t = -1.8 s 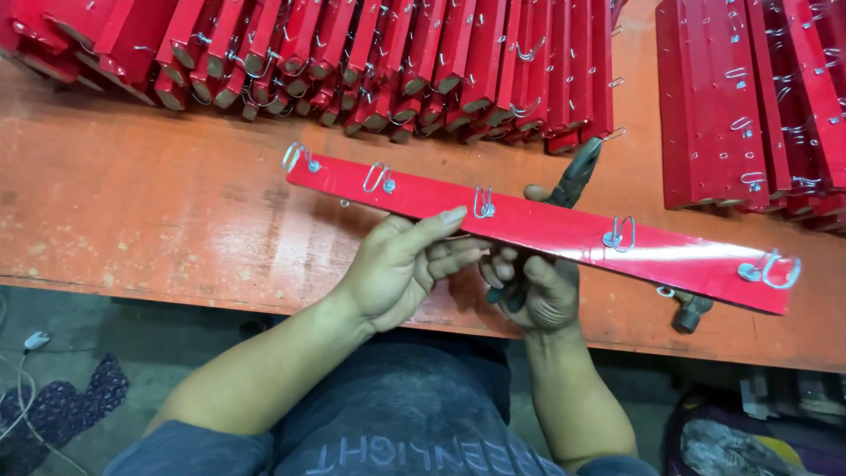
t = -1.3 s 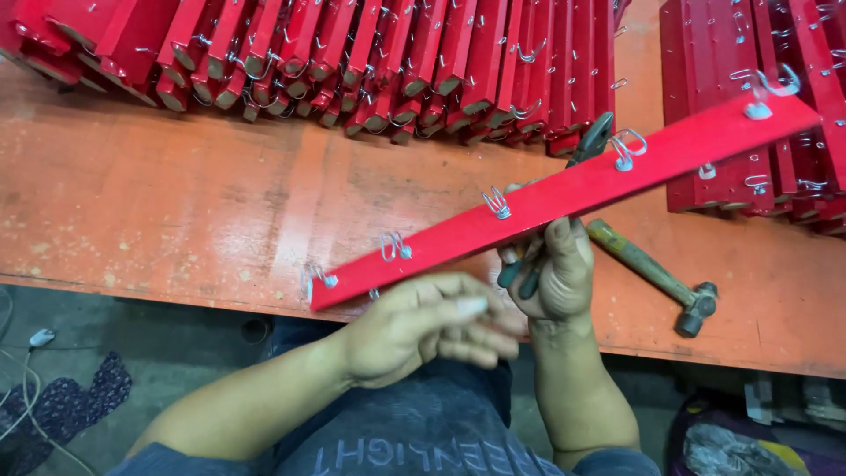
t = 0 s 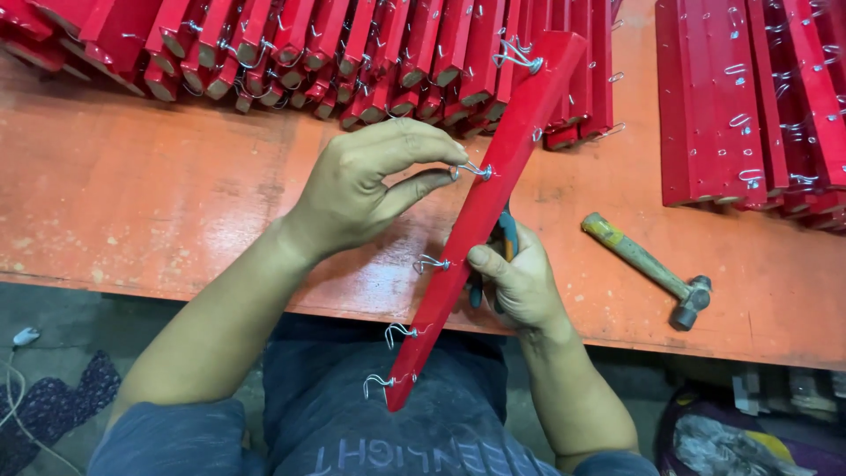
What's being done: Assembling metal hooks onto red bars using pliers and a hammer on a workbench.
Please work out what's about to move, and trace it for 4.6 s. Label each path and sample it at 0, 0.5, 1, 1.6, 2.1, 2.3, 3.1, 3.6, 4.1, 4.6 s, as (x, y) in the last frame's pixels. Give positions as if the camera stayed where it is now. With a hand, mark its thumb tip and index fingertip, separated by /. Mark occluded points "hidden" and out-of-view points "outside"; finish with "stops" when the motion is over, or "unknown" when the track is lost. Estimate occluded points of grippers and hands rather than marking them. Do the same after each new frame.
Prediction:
red bar with metal hooks: (481, 212) (449, 212) (446, 218) (442, 228) (435, 231) (438, 234) (425, 211) (424, 202) (432, 210) (425, 217)
pliers with teal and orange handles: (502, 235) (476, 231) (474, 233) (471, 237) (510, 237) (510, 232) (456, 249) (454, 241) (455, 240) (449, 249)
left hand: (457, 177)/(464, 157) (391, 50)/(496, 76) (494, 129)/(503, 92) (497, 145)/(488, 112) (478, 142)/(478, 112) (484, 146)/(484, 114) (454, 124)/(457, 109) (434, 88)/(436, 64) (367, 15)/(421, 4) outside/(444, 43)
right hand: (470, 251)/(466, 229) (444, 254)/(444, 235) (441, 255)/(441, 244) (438, 261)/(439, 251) (522, 247)/(512, 263) (526, 240)/(513, 259) (471, 235)/(453, 289) (447, 256)/(442, 262) (418, 281)/(432, 248) (420, 294)/(428, 257)

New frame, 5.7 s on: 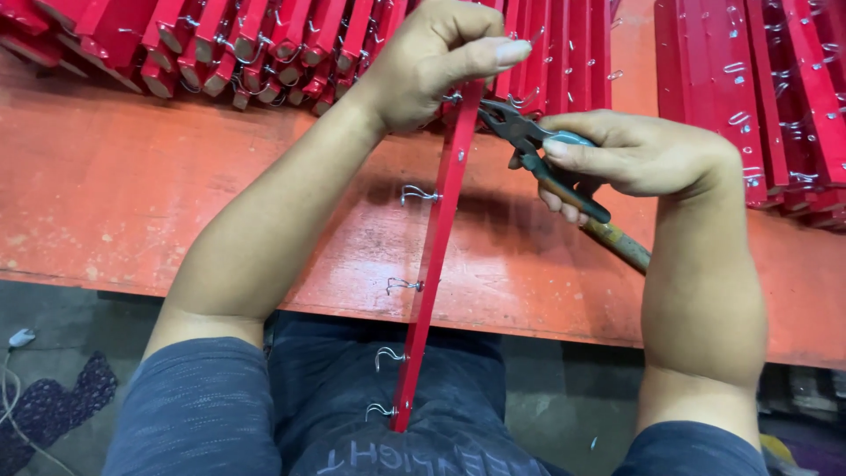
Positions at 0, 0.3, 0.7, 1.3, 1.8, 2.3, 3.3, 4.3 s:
red bar with metal hooks: (443, 218) (433, 215) (434, 218) (425, 216) (426, 212) (433, 211) (636, 54) outside
pliers with teal and orange handles: (535, 149) (505, 169) (467, 193) (469, 205) (467, 238) (472, 249) stops
left hand: (524, 49)/(462, 71) (499, 46)/(450, 80) (493, 50)/(453, 89) (448, 2)/(461, 46) outside/(467, 40) outside/(483, 38) (502, 165)/(473, 178) (478, 181)/(457, 185)
right hand: (549, 155)/(539, 178) (518, 144)/(513, 213) (487, 170)/(453, 226) (466, 215)/(451, 218) (453, 253)/(465, 212) (451, 207)/(419, 192) (653, 15)/(686, 51) outside/(554, 11)

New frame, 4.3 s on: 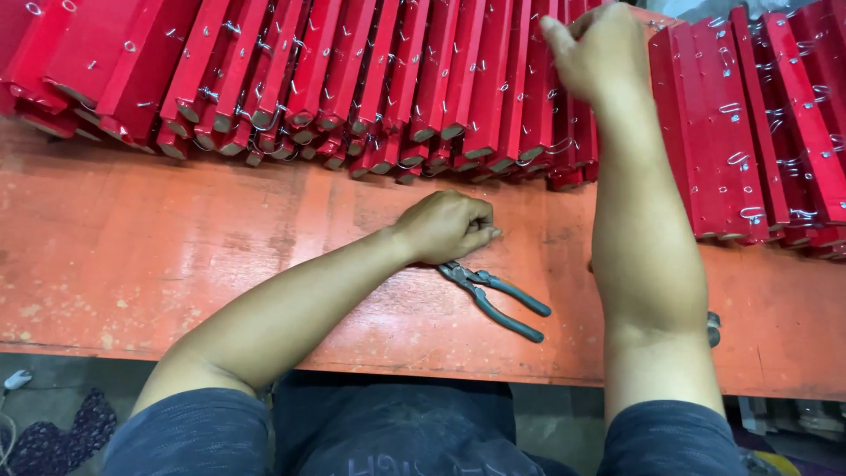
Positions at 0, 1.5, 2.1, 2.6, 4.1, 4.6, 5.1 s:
red bar with metal hooks: (541, 59) (558, 31) stops
pliers with teal and orange handles: (486, 291) (489, 292) (491, 271) (497, 254) (488, 233) (486, 245) (483, 232)
left hand: (497, 232)/(476, 235) (486, 304)/(494, 270) (492, 288)/(485, 251) (500, 261)/(504, 240) (489, 235)/(489, 216) (482, 247)/(481, 233) (480, 233)/(477, 221)
right hand: (544, 21)/(567, 69) (751, 34)/(724, 34) (759, 35)/(730, 32) (771, 38)/(741, 35) (767, 40)/(737, 35) (770, 36)/(735, 36) (776, 38)/(744, 36)

